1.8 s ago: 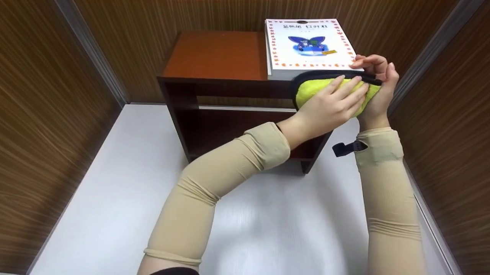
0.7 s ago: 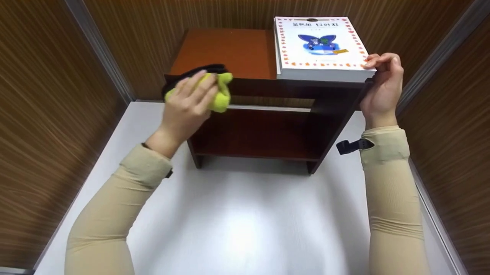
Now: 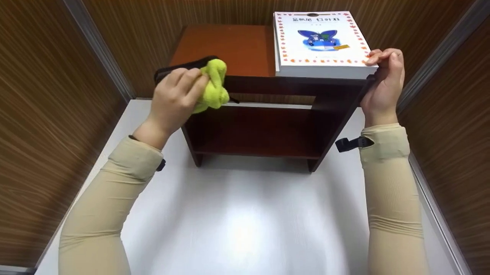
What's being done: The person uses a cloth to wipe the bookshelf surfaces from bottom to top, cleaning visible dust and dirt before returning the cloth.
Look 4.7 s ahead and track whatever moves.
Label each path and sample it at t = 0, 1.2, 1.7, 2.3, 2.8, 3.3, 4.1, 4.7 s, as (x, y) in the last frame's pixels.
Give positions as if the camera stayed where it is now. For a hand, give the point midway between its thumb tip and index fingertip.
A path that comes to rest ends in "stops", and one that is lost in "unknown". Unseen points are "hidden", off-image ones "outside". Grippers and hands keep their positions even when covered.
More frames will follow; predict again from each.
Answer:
yellow-green cloth with black trim: (199, 84) (350, 92) (353, 117) (361, 97) (335, 137) (316, 166) (316, 169) (354, 122)
left hand: (209, 79) (367, 87) (358, 108) (200, 66) (189, 69) stops
right hand: (389, 56) (399, 64) (383, 99) (373, 95) (342, 137) (330, 166) (333, 166) (373, 119)

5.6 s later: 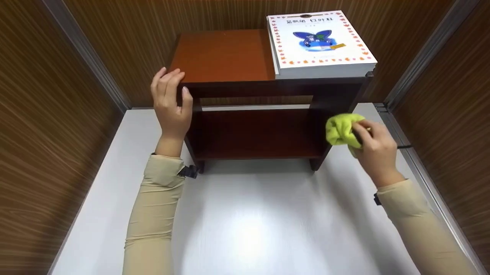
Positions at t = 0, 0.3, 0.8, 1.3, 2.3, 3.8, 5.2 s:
yellow-green cloth with black trim: (345, 131) (327, 157) (313, 175) (335, 146) (356, 118) (314, 178) (210, 163)
right hand: (358, 128) (339, 155) (327, 173) (349, 142) (369, 114) (327, 175) (220, 165)

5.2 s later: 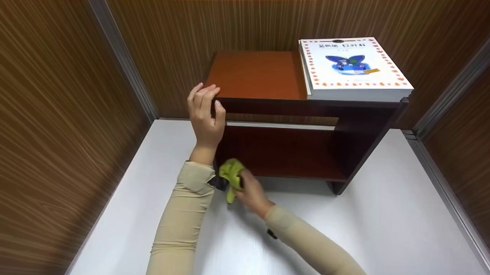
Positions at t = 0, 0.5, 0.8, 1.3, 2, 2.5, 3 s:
yellow-green cloth with black trim: (232, 176) (233, 178) (276, 180) (340, 184) (257, 176) (220, 175) (219, 181)
right hand: (241, 179) (243, 178) (285, 180) (345, 185) (264, 181) (227, 181) (220, 178)

